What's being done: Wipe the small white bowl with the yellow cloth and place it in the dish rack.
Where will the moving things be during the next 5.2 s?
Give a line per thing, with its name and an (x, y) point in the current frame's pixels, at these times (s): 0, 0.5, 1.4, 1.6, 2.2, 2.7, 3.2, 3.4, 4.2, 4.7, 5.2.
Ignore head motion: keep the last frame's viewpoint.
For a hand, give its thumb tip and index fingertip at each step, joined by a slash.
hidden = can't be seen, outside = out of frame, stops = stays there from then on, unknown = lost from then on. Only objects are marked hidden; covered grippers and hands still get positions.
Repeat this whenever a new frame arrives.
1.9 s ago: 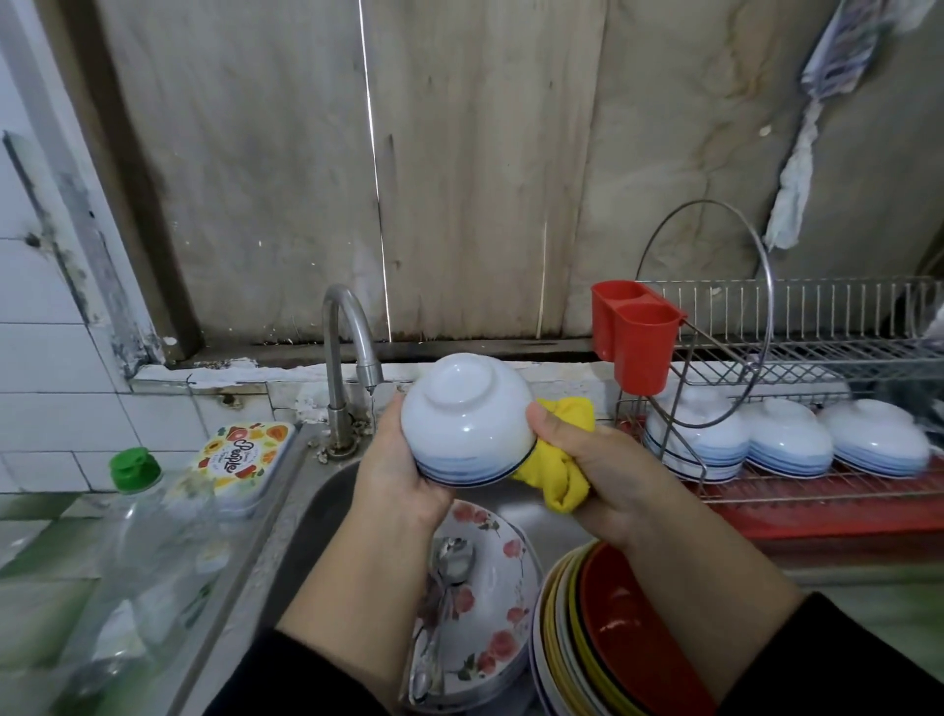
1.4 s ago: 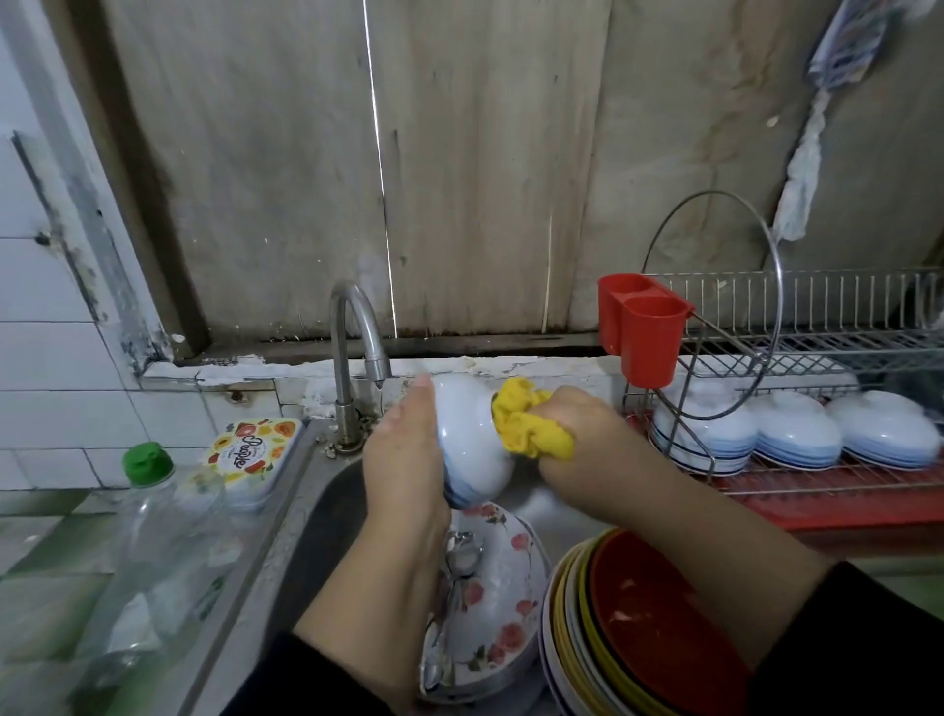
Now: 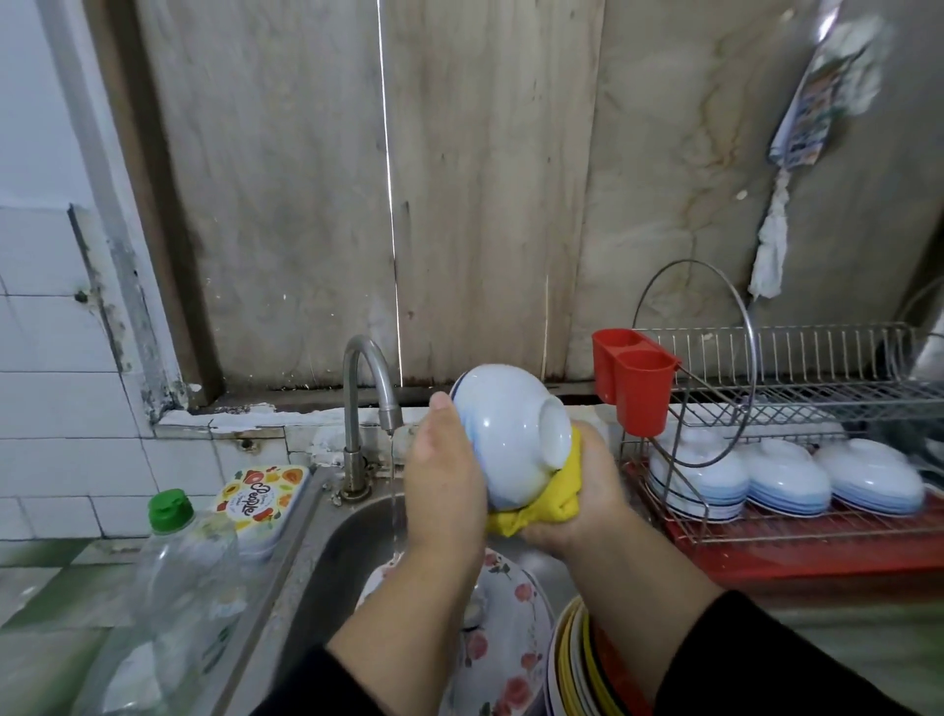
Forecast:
small white bowl with blue stripes: (509, 434) (531, 416) (536, 400) (540, 389) (558, 389) (606, 400) (839, 431) (939, 459) (841, 464) (769, 457) (793, 453)
yellow cloth: (549, 496) (574, 477) (573, 458) (583, 464) (565, 488) (546, 481) (723, 509) (809, 537) (805, 507) (775, 500) (820, 516)
left hand: (435, 384)/(475, 411) (464, 354)/(506, 381) (547, 443)/(534, 471) (554, 443)/(544, 458) (523, 461)/(540, 486) (490, 443)/(542, 440) (669, 476)/(708, 461) (739, 504)/(809, 496) (771, 481)/(785, 483) (747, 471)/(759, 470) (775, 481)/(809, 476)
right hand: (526, 415)/(479, 410) (556, 395)/(514, 395) (575, 400)/(514, 409) (626, 352)/(527, 390) (618, 387)/(557, 388) (682, 416)/(641, 411) outside/(876, 386) outside (895, 524)/(875, 439) (808, 500)/(791, 431) (825, 476)/(808, 442)

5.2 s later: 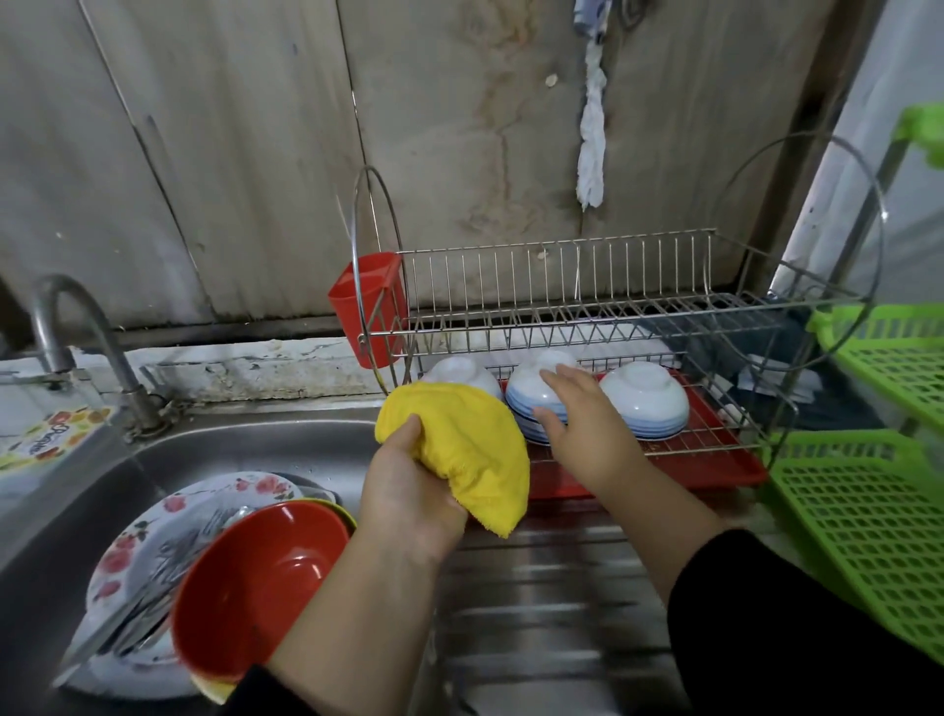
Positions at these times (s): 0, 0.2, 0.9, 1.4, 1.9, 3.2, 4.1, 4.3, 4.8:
yellow cloth: (465, 447) (477, 465) (384, 579) (352, 540) (348, 531) (334, 418) (265, 323) (238, 342) (116, 410)
left hand: (418, 413)/(470, 407) (419, 417)/(484, 428) (335, 491)/(354, 443) (300, 458)/(347, 451) (295, 439)/(308, 446) (165, 277)/(202, 279) (70, 222)/(134, 255) (133, 321)/(198, 363) outside/(144, 371)
right hand: (535, 403)/(539, 368) (527, 406)/(498, 435) (398, 576)/(363, 515) (317, 499)/(337, 431) (369, 457)/(387, 419) (478, 342)/(457, 313) (336, 119)/(360, 135) (217, 146)/(266, 179) (8, 260)/(31, 273)

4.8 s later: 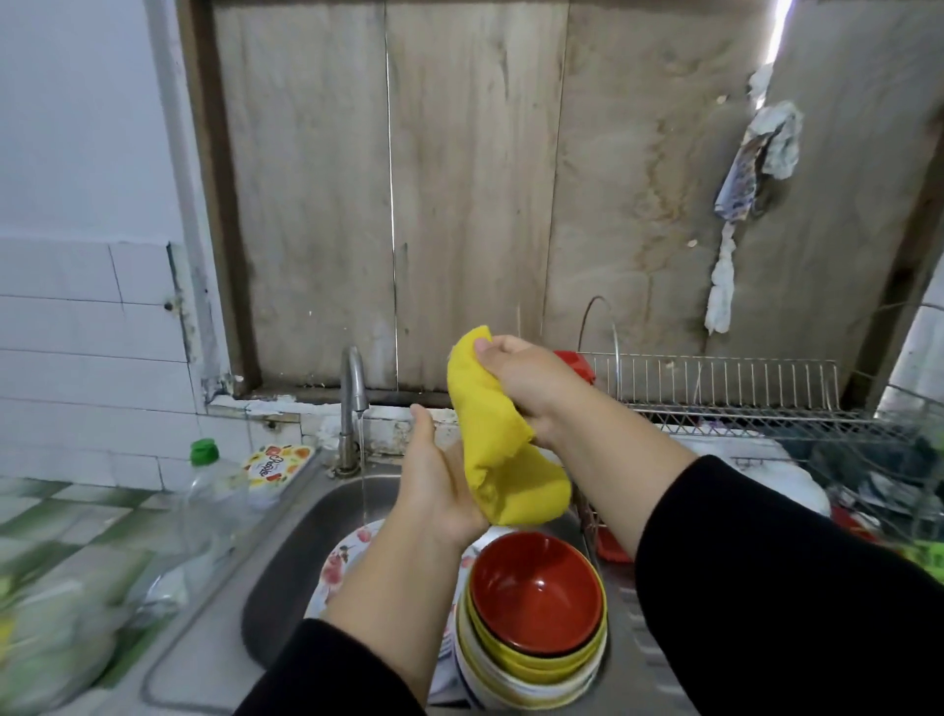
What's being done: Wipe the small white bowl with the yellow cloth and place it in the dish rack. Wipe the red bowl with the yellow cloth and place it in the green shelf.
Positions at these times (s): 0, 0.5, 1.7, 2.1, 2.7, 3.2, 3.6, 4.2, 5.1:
yellow cloth: (499, 435) (509, 451) (595, 564) (596, 580) (601, 519) (546, 454) (536, 469) (544, 477) (461, 437)
red bowl with black outside: (535, 592) (535, 592) (516, 585) (529, 587) (546, 526) (476, 454) (462, 444) (488, 423) (482, 410)
left hand: (431, 397)/(522, 413) (490, 438)/(513, 439) (493, 578)/(475, 550) (473, 585)/(476, 569) (476, 499)/(485, 483) (460, 456)/(462, 454) (452, 450)/(439, 422) (491, 452)/(505, 397) (460, 382)/(481, 389)
right hand: (474, 340)/(462, 347) (519, 381)/(526, 422) (615, 570)/(592, 538) (615, 574)/(596, 542) (620, 513)/(593, 483) (560, 450)/(547, 427) (547, 460)/(539, 445) (548, 462)/(552, 459) (446, 428)/(441, 414)

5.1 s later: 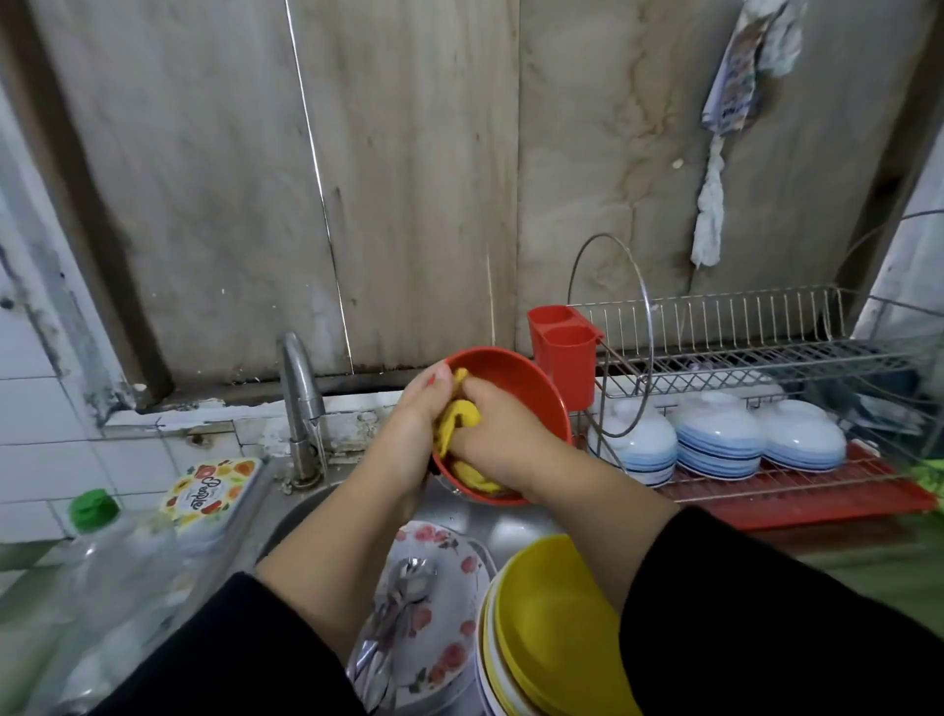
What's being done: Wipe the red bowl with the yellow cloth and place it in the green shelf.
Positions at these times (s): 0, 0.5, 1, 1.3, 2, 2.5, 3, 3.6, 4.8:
yellow cloth: (460, 438) (517, 427) (531, 410) (527, 425) (526, 438) (587, 449) (614, 474) (641, 509) (507, 507)
red bowl with black outside: (504, 413) (511, 389) (520, 394) (526, 384) (538, 404) (599, 395) (638, 448) (521, 487) (377, 562)
left hand: (448, 366)/(476, 371) (486, 330)/(495, 322) (488, 370)/(505, 378) (520, 371)/(509, 365) (524, 387)/(506, 371) (633, 422)/(532, 383) (634, 414)/(600, 402) (463, 478)/(509, 465) (299, 456)/(332, 475)
right hand: (438, 430)/(428, 412) (590, 451)/(497, 423) (596, 458)/(563, 451) (578, 472)/(536, 469) (569, 532)/(527, 500) (599, 513)/(572, 510) (677, 544)/(634, 539) (586, 456)/(579, 475) (481, 480)/(468, 463)

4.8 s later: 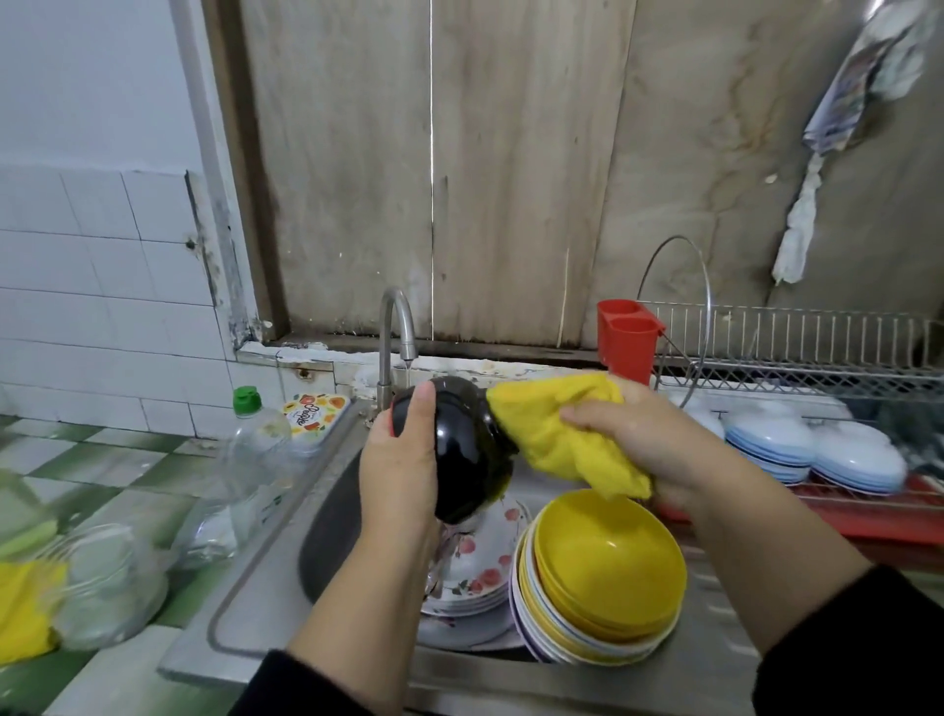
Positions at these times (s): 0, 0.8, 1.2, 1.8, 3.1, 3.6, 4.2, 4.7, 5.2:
yellow cloth: (563, 427) (556, 399) (597, 418) (577, 440) (526, 421) (585, 444) (807, 510) outside outside
red bowl with black outside: (462, 449) (498, 449) (512, 409) (511, 399) hidden (641, 540) outside outside outside
left hand: (425, 357)/(434, 387) (436, 361)/(491, 385) (446, 370)/(482, 368) (432, 345)/(474, 358) (448, 366)/(556, 400) (546, 405)/(581, 407) (777, 462)/(778, 474) outside outside
right hand: (546, 406)/(539, 388) (522, 348)/(487, 377) (583, 336)/(513, 364) (588, 361)/(524, 366) (519, 475)/(497, 415) (610, 571)/(641, 381) (926, 603)/outside outside outside

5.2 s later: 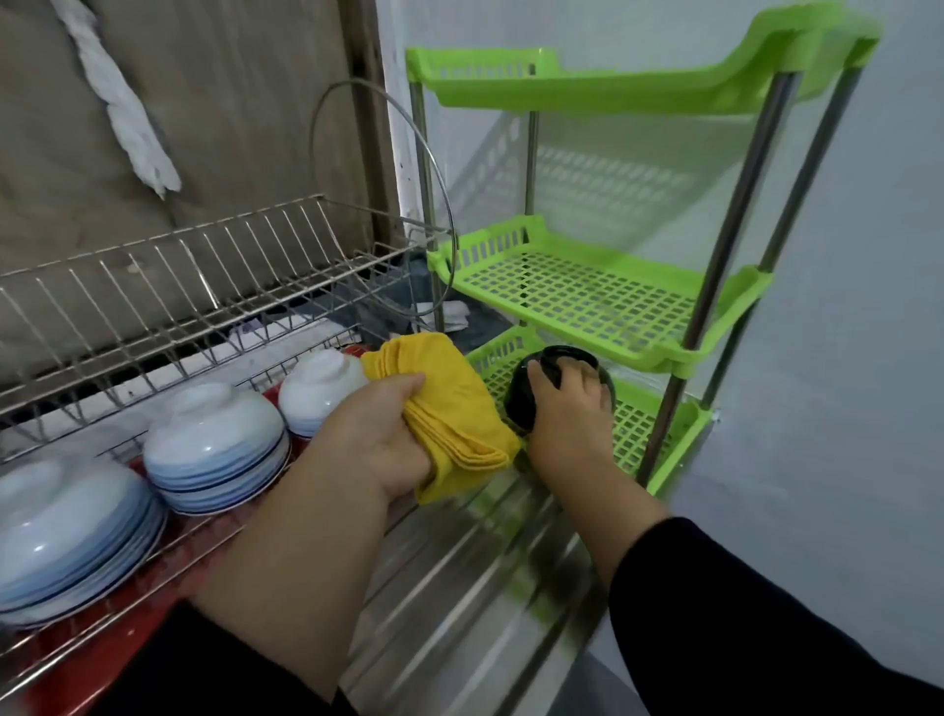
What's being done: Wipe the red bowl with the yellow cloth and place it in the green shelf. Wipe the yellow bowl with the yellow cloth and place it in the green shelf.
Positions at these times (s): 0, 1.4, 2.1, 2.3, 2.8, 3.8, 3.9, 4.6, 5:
yellow cloth: (443, 413) (330, 515) hidden hidden outside outside outside hidden outside
red bowl with black outside: (555, 388) (551, 412) (551, 412) (551, 412) (551, 412) (551, 412) (551, 412) (551, 412) hidden
left hand: (433, 378)/(454, 385) (276, 464)/(345, 457) unknown
right hand: (537, 413)/(537, 348) (403, 471)/(376, 460) unknown

